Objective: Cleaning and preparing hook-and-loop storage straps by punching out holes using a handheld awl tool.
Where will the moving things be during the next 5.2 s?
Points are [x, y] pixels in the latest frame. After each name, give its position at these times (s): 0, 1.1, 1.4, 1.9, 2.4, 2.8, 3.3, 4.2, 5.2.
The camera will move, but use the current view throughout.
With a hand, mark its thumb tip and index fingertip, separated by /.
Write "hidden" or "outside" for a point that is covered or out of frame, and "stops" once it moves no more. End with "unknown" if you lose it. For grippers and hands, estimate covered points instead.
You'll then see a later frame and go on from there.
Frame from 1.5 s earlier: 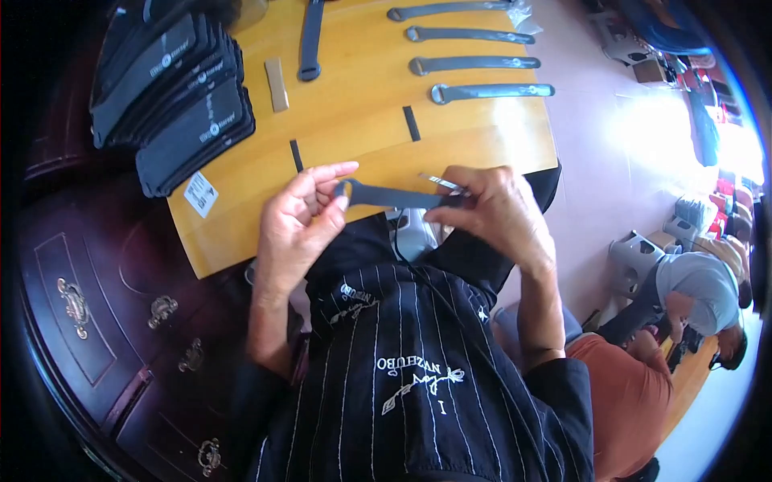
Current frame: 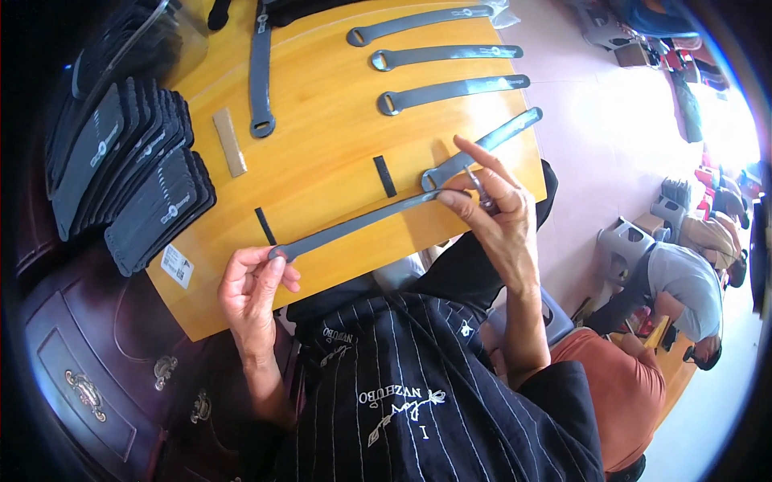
small metal awl tool: [479, 188] [433, 135] [435, 128] [432, 124] [425, 129] [419, 127] [380, 138] [433, 205] [479, 156]
gray hook-and-loop strap: [365, 221] [324, 188] [325, 179] [326, 176] stops
gray hook-and-loop strap: [485, 145] [485, 145] [485, 145] [485, 145] [485, 145] [485, 145] [485, 145] [488, 204] [314, 199]
left hand: [274, 261]/[275, 255] [252, 227]/[242, 218] [251, 211]/[245, 208] [253, 208]/[247, 207] [252, 212]/[245, 207] [250, 214]/[243, 206] [309, 227]/[291, 181] [393, 242]/[392, 210] [257, 231]/[249, 217]
right hand: [442, 205]/[449, 190] [405, 156]/[421, 157] [410, 147]/[426, 146] [408, 145]/[424, 146] [404, 146]/[420, 144] [402, 144]/[418, 136] [368, 147]/[395, 146] [427, 220]/[427, 202] [439, 173]/[449, 168]

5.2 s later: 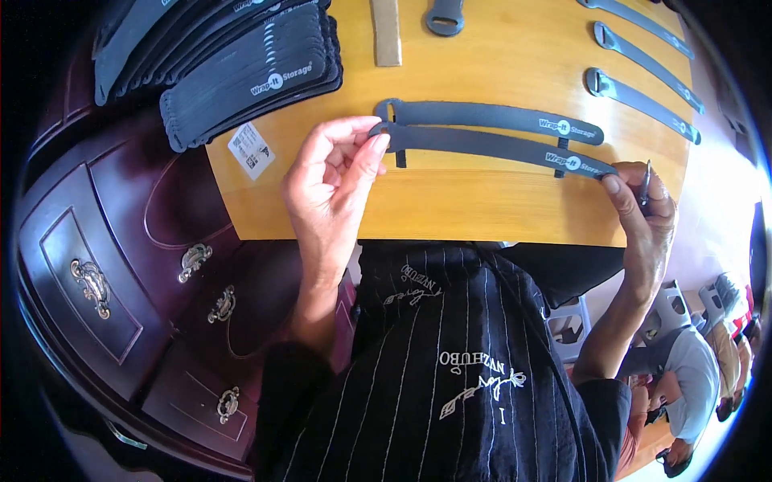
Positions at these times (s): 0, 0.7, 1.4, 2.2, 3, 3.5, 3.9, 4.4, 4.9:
small metal awl tool: [645, 187] [637, 166] [636, 168] [618, 153] [620, 145] [551, 128] [509, 111] [653, 109] [600, 221]
gray hook-and-loop strap: [495, 145] [492, 132] [503, 132] [500, 129] [494, 126] stops
gray hook-and-loop strap: [645, 105] [645, 105] [645, 105] [645, 105] [645, 105] [645, 105] [645, 105] [634, 108] [550, 211]
left hand: [385, 144]/[379, 124] [385, 128]/[368, 125] [389, 125]/[374, 124] [377, 127]/[359, 128] [383, 125]/[372, 121] [445, 162]/[451, 116] [468, 176]/[477, 118] [502, 161]/[527, 122] [497, 207]/[506, 190]
right hand: [605, 179]/[610, 177] [602, 163]/[604, 158] [600, 160]/[603, 165] [584, 148]/[593, 153] [589, 142]/[599, 144] [530, 136]/[553, 139] [506, 129]/[523, 120] [649, 122]/[653, 107] [586, 230]/[597, 217]

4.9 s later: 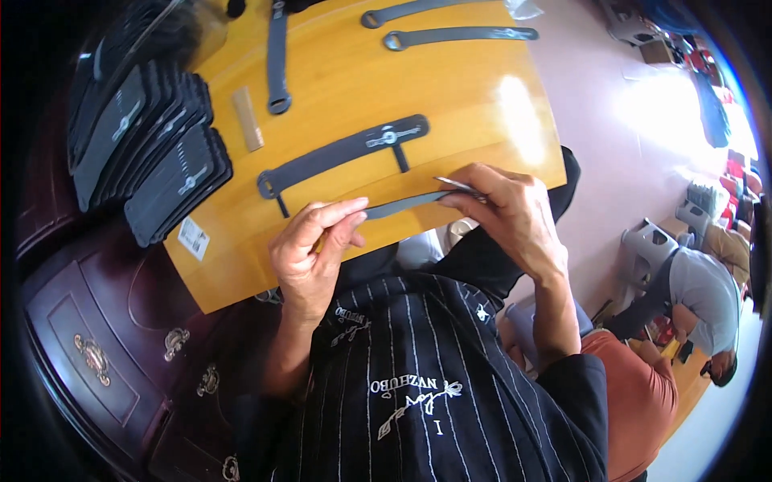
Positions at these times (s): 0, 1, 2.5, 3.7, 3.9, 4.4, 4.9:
small metal awl tool: [462, 188] [480, 139] [472, 127] [461, 130] [463, 127] [462, 108] [375, 133]
gray hook-and-loop strap: [408, 202] [353, 183] [347, 173] [351, 174] [351, 173] [352, 167] [337, 170]
left hand: [358, 219]/[355, 202] [275, 209]/[265, 197] [270, 201]/[260, 199] [270, 206]/[259, 203] [271, 206]/[261, 206] [273, 194]/[272, 195] [289, 174]/[298, 173]
right hand: [452, 202]/[459, 186] [449, 167]/[461, 164] [433, 147]/[449, 148] [426, 144]/[444, 147] [429, 138]/[447, 138] [431, 133]/[446, 133] [357, 153]/[384, 145]

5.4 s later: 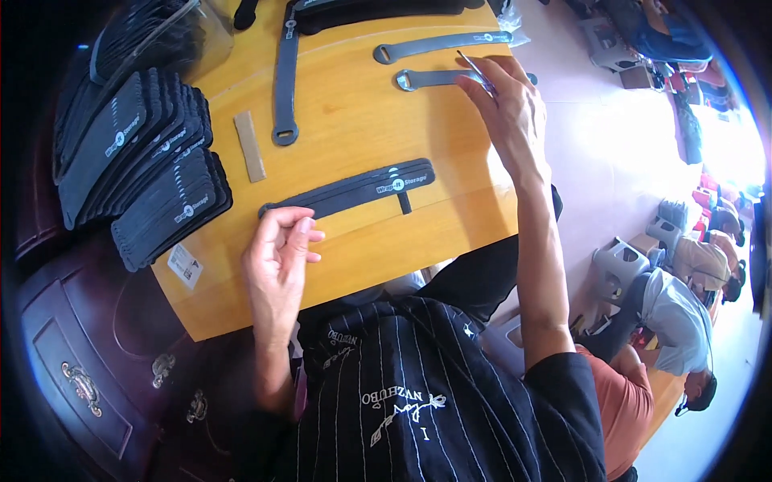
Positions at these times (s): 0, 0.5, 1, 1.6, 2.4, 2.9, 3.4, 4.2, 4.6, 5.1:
small metal awl tool: [476, 72] [452, 236] [477, 217] [487, 187] [483, 178] [484, 175] [476, 174] [470, 165] [470, 156] [413, 183]
gray hook-and-loop strap: [456, 78] [425, 242] [371, 245] [362, 217] [351, 210] [350, 210] [355, 206] [355, 207] [353, 206] [352, 201]
left hand: [306, 220]/[310, 215] [384, 255]/[370, 224] [297, 268]/[296, 250] [279, 241]/[274, 228] [276, 232]/[267, 227] [273, 230]/[266, 227] [272, 232]/[263, 231] [277, 232]/[268, 230] [276, 230]/[267, 231] [304, 225]/[297, 220]
right hand: [459, 80]/[468, 71] [433, 243]/[442, 228] [447, 233]/[460, 225] [455, 205]/[466, 203] [448, 187]/[456, 192] [442, 189]/[452, 191] [433, 185]/[444, 187] [435, 180]/[451, 182] [435, 178]/[445, 175] [387, 201]/[408, 195]

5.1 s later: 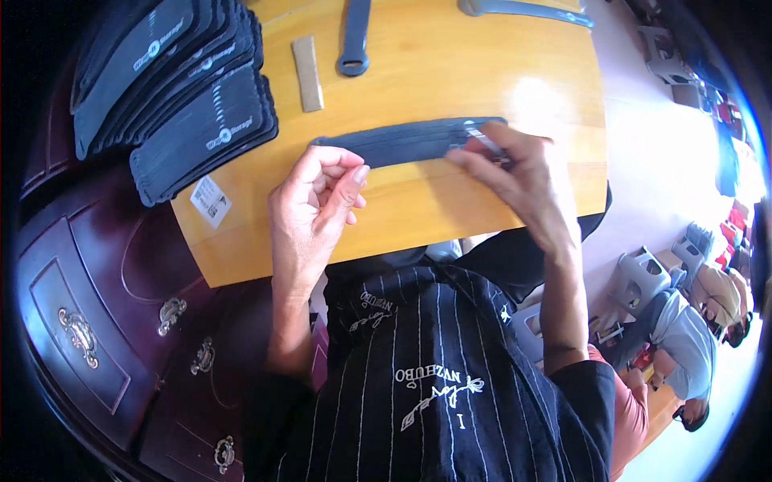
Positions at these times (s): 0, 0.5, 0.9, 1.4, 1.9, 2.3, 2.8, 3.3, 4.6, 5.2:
small metal awl tool: [487, 143] [508, 100] [535, 20] [483, 224] [542, 189] [555, 163] [552, 155] [548, 157] [540, 145] [536, 130]
gray hook-and-loop strap: [527, 8] [527, 8] [521, 23] [445, 227] [421, 194] [417, 171] [411, 167] [407, 166] [413, 163] [410, 160]
left hand: [363, 168]/[354, 163] [349, 158]/[347, 159] [361, 161]/[360, 160] [407, 238]/[411, 218] [327, 205]/[335, 192] [328, 183]/[319, 173] [325, 179]/[317, 177] [321, 180]/[313, 177] [328, 179]/[320, 177] [328, 176]/[317, 176]
right hand: [458, 157]/[478, 155] [475, 119]/[490, 134] [529, 26]/[534, 19] [467, 230]/[478, 220] [511, 195]/[507, 187] [516, 174]/[525, 178] [516, 162]/[521, 166] [511, 159]/[515, 166] [507, 150]/[518, 162] [503, 143]/[519, 150]

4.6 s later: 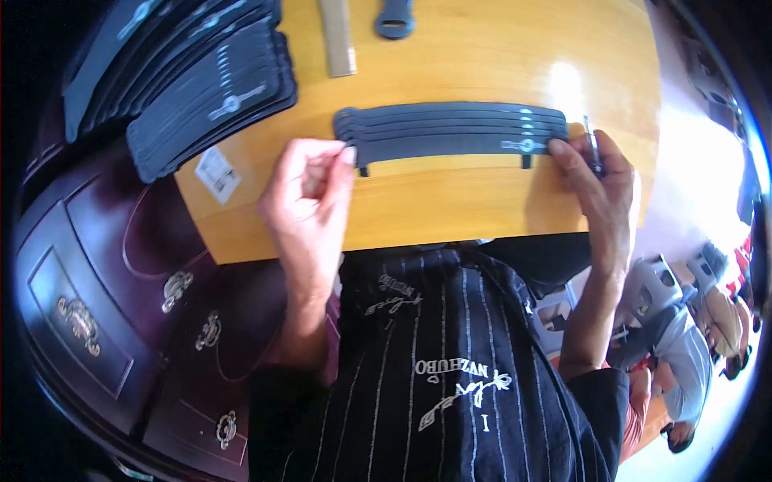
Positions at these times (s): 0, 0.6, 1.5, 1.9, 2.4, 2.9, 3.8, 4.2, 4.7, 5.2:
small metal awl tool: [592, 145] [590, 127] [537, 109] [569, 112] [584, 209] outside outside [599, 228] [631, 270] [576, 284]
gray hook-and-loop strap: [451, 145] [448, 141] [472, 140] stops
gray hook-and-loop strap: [394, 17] [394, 17] [394, 17] [394, 17] outside outside outside [471, 174] [538, 326] [510, 276]
left hand: [348, 154]/[339, 152] [349, 151]/[336, 150] [386, 112]/[402, 123] outside [437, 42]/[399, 35] [413, 11]/outside [519, 82]/[469, 49] [587, 183]/[564, 178] [567, 294]/[583, 260] [557, 255]/[562, 216]
right hand: [556, 143]/[565, 158] [551, 134]/[567, 145] [509, 116]/[512, 148] [548, 113]/[548, 142] [573, 205]/[555, 219] outside outside [585, 223]/[573, 220] [619, 277]/[598, 274] [579, 307]/[578, 284]

